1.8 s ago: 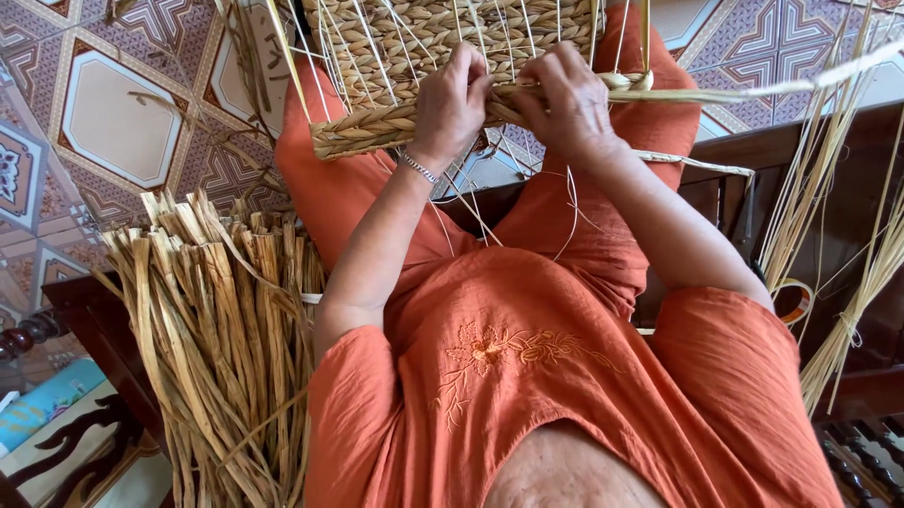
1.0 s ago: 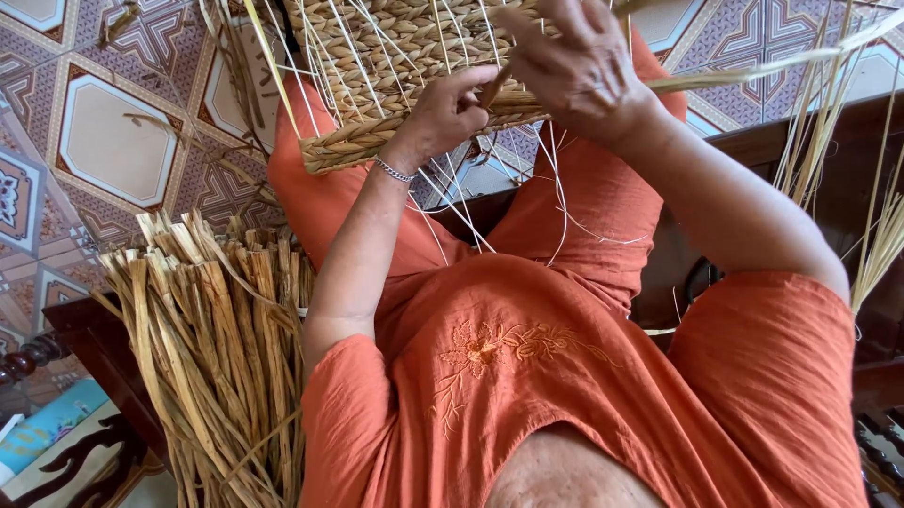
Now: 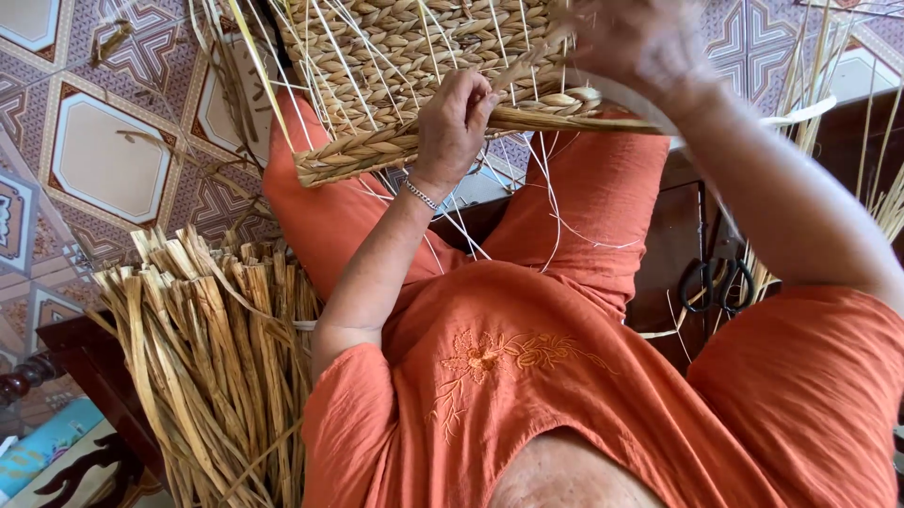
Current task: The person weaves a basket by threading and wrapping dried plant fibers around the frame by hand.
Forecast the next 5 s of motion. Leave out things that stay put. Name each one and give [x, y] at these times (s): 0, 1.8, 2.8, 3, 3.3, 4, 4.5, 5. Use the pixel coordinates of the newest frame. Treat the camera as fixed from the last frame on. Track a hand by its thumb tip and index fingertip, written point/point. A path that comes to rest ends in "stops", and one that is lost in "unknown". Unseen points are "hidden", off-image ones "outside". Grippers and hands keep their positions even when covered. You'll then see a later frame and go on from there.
left hand: [496, 91]/[482, 91] [534, 105]/[514, 107] [508, 104]/[503, 98] [500, 112]/[502, 98] [510, 69]/[502, 51] [515, 84]/[512, 74] [534, 95]/[536, 76] [524, 79]/[519, 82]

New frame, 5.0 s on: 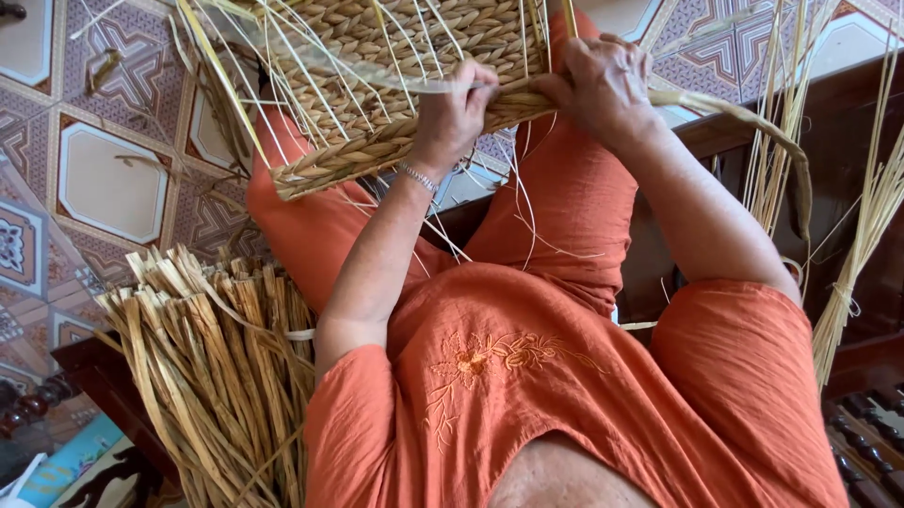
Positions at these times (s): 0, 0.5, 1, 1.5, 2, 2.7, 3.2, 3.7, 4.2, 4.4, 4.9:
partly woven basket: [395, 82] [385, 102] [420, 77] [425, 72] [359, 127] [407, 89] [407, 89] [407, 89] [399, 87] [403, 84] [405, 73]
long dried plant stalk: hidden hidden hidden [239, 297] [279, 310] [501, 139] [587, 123] [577, 80] [684, 40] [722, 26] [669, 29]
left hand: [497, 78]/[492, 81] [518, 57]/[503, 17] [267, 199]/[242, 190] [206, 283]/[206, 286] [351, 164]/[352, 168] [360, 274]/[345, 255] [363, 218]/[351, 213] [439, 174]/[443, 156] [483, 96]/[479, 81] [512, 57]/[503, 40] [501, 92]/[496, 95]
right hand: [534, 84]/[573, 72] [516, 108]/[512, 98] [544, 99]/[525, 93] [558, 89]/[537, 84] [483, 102]/[475, 81] [658, 24]/[638, 28] unknown

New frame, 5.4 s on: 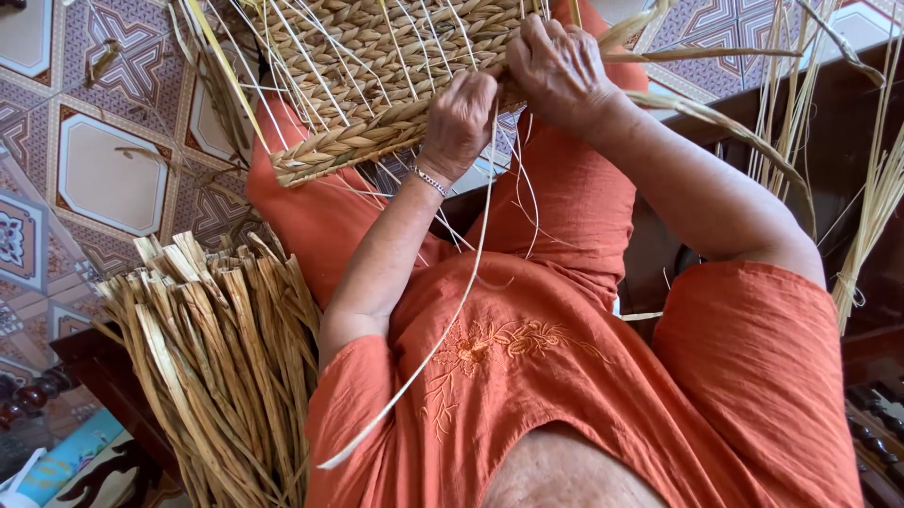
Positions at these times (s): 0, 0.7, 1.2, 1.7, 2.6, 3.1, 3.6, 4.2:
long dried plant stalk: [636, 25] [621, 31] [600, 37] [585, 41] [612, 58] [643, 44] [675, 30] [676, 27]
left hand: [494, 81]/[491, 84] [492, 49]/[506, 37] [510, 98]/[523, 67] [520, 54]/[514, 57] [495, 36]/[502, 40] [504, 46]/[492, 49] [512, 36]/[508, 46] [517, 47]/[524, 37]
right hand: [517, 62]/[525, 47] [588, 93]/[597, 84] [559, 20]/[555, 18] [627, 27]/[645, 40] [658, 65]/[676, 60] unknown

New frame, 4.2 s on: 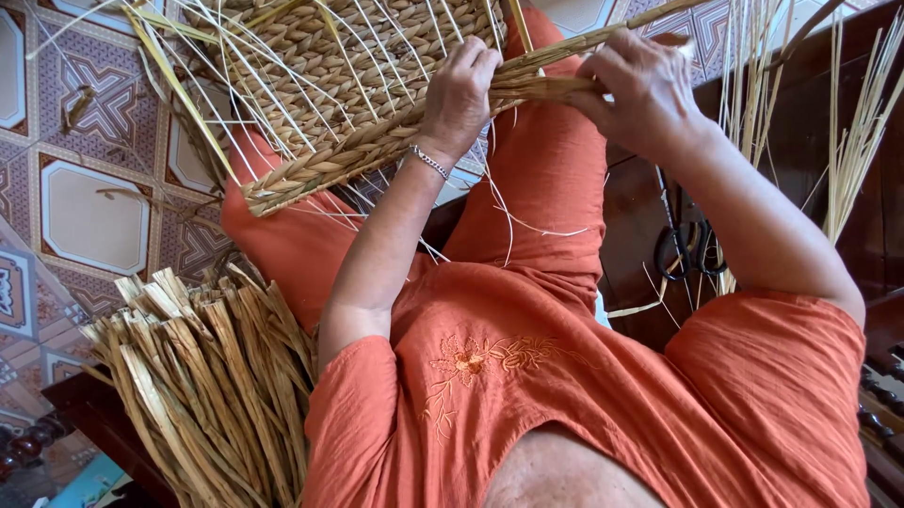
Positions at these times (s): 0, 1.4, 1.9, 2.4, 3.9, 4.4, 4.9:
long dried plant stalk: [636, 23] [623, 25] [610, 30] [597, 35] [642, 44] [644, 13] outside
left hand: [484, 55]/[488, 45] [477, 42]/[487, 15] [511, 101]/[511, 78] [488, 49]/[490, 58] [509, 79]/[515, 85] [541, 63]/[526, 56] [504, 37]/[485, 9]
right hand: [564, 102]/[587, 86] [614, 76]/[647, 63] unknown

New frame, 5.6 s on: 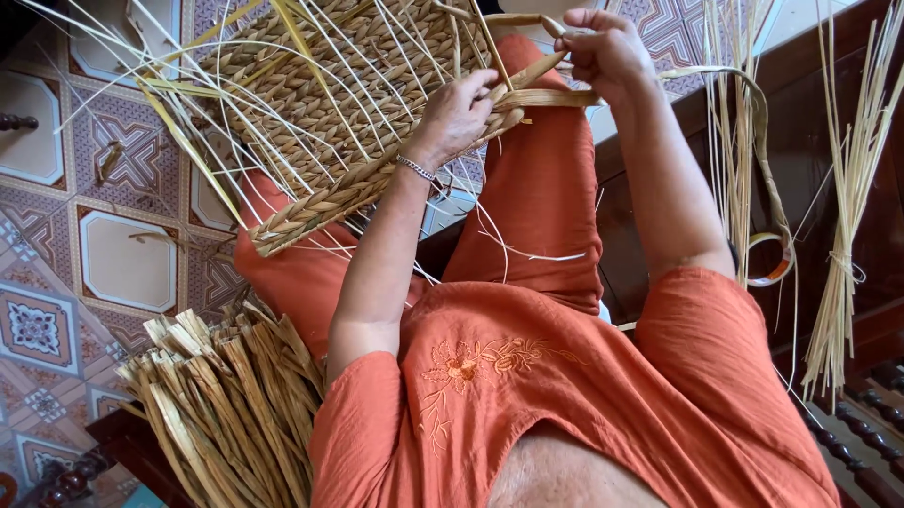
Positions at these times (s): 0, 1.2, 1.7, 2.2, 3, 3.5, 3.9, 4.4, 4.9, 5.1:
partly woven basket: [346, 113] [406, 76] [426, 63] [429, 59] [432, 100] [417, 131] [417, 131] [417, 131] [362, 133] [358, 121]
tied bundle of thin reeds: [845, 247] [845, 247] [845, 247] [878, 239] [753, 157] [632, 133] [725, 165] [838, 208] [805, 235] [805, 235]
single thin reed: hidden hidden hidden hidden hidden hidden [623, 149] [590, 174] [634, 220] [638, 253]
left hand: [499, 94]/[496, 87] [489, 44]/[474, 59] [485, 31]/[471, 44] [487, 29]/[473, 40] [501, 73]/[497, 56] [608, 119]/[602, 114] [478, 41]/[485, 50] [436, 33]/[444, 40] [545, 97]/[546, 71] [542, 113]/[565, 76]

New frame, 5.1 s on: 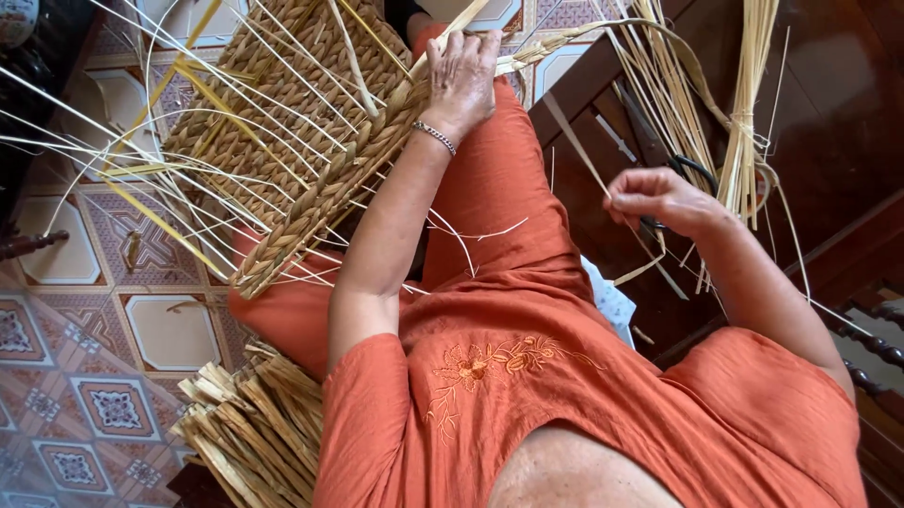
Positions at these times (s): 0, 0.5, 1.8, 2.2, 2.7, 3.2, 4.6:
partly woven basket: [290, 134] [291, 139] [301, 138] [300, 142] [304, 130] [295, 145] [297, 162]
single thin reed: [610, 195] [522, 169] [491, 122] [491, 121] hidden hidden [524, 172]
left hand: [482, 75]/[493, 31] [476, 38]/[482, 25] [376, 104]/[402, 105] [424, 132]/[427, 110] [426, 45]/[392, 28] [403, 116]/[422, 112] [414, 123]/[408, 129]
right hand: [615, 195]/[611, 201] [499, 120]/[493, 110] [451, 63]/[451, 64] [437, 60]/[447, 49] [433, 47]/[424, 73] [440, 56]/[439, 76] [441, 106]/[426, 92]

